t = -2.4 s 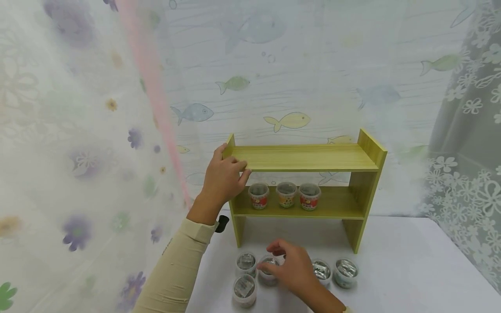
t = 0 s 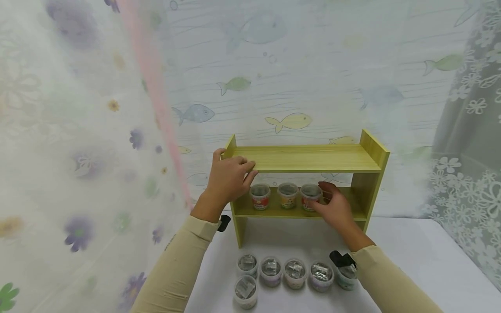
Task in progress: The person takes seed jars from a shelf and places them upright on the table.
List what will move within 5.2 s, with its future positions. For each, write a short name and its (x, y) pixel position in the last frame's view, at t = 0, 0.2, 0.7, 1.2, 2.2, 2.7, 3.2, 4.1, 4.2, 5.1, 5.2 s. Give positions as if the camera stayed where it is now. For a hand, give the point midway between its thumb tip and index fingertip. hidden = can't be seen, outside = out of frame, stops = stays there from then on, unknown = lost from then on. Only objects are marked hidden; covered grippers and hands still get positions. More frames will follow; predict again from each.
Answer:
clear seed jar with red label: (311, 197) (311, 197) (310, 197) (310, 197) (310, 207) (304, 216) (294, 237) (275, 272) (273, 277) (269, 292) (269, 292)
right hand: (310, 191) (310, 191) (308, 193) (307, 190) (307, 200) (301, 211) (289, 232) (271, 269) (269, 273) (265, 287) (265, 286)

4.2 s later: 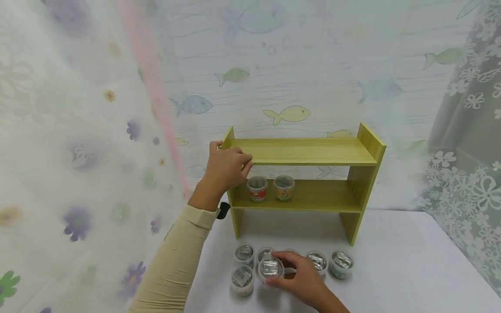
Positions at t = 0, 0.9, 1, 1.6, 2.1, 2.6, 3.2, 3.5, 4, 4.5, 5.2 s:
clear seed jar with red label: (271, 270) (267, 285) stops
right hand: (267, 266) (262, 280) (263, 280) (263, 279) (263, 278) (269, 279) (278, 244) (281, 226) (287, 202) (287, 187) (285, 180)

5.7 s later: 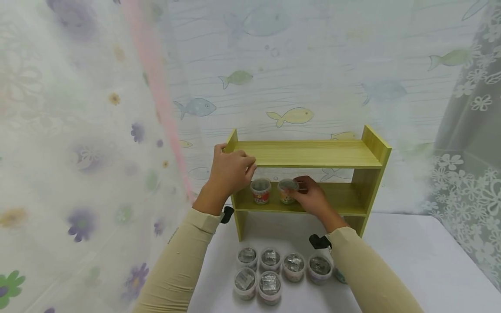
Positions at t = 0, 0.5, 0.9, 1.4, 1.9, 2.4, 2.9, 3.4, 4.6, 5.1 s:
clear seed jar with yellow label: (287, 191) (288, 195) (290, 198) (291, 202) (293, 209) (292, 227) (293, 244) (296, 259) (296, 287) (297, 286)
right hand: (287, 184) (287, 187) (288, 191) (289, 196) (289, 205) (289, 224) (290, 240) (293, 253) (294, 281) (294, 282)

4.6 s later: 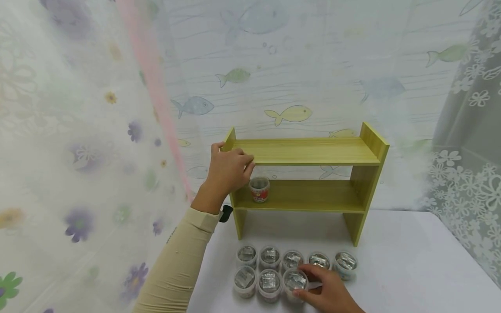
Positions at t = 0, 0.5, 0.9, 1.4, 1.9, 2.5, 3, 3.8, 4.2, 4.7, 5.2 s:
right hand: (293, 279) (293, 280) (293, 281) (293, 281) (292, 276) (283, 244) (279, 220) (271, 199) (262, 189) (258, 182) (254, 185)

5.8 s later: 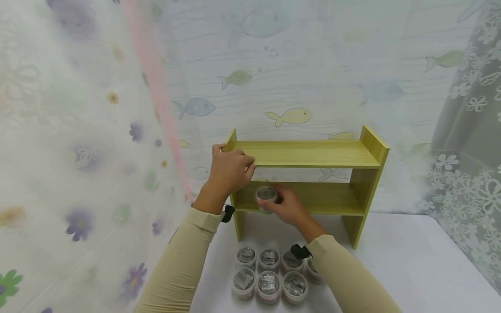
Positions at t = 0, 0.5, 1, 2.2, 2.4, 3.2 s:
clear seed jar with red label: (266, 199) (273, 205) (289, 220) (327, 278) (327, 285) (325, 293)
right hand: (259, 193) (264, 201) (282, 217) (319, 274) (319, 281) (316, 286)

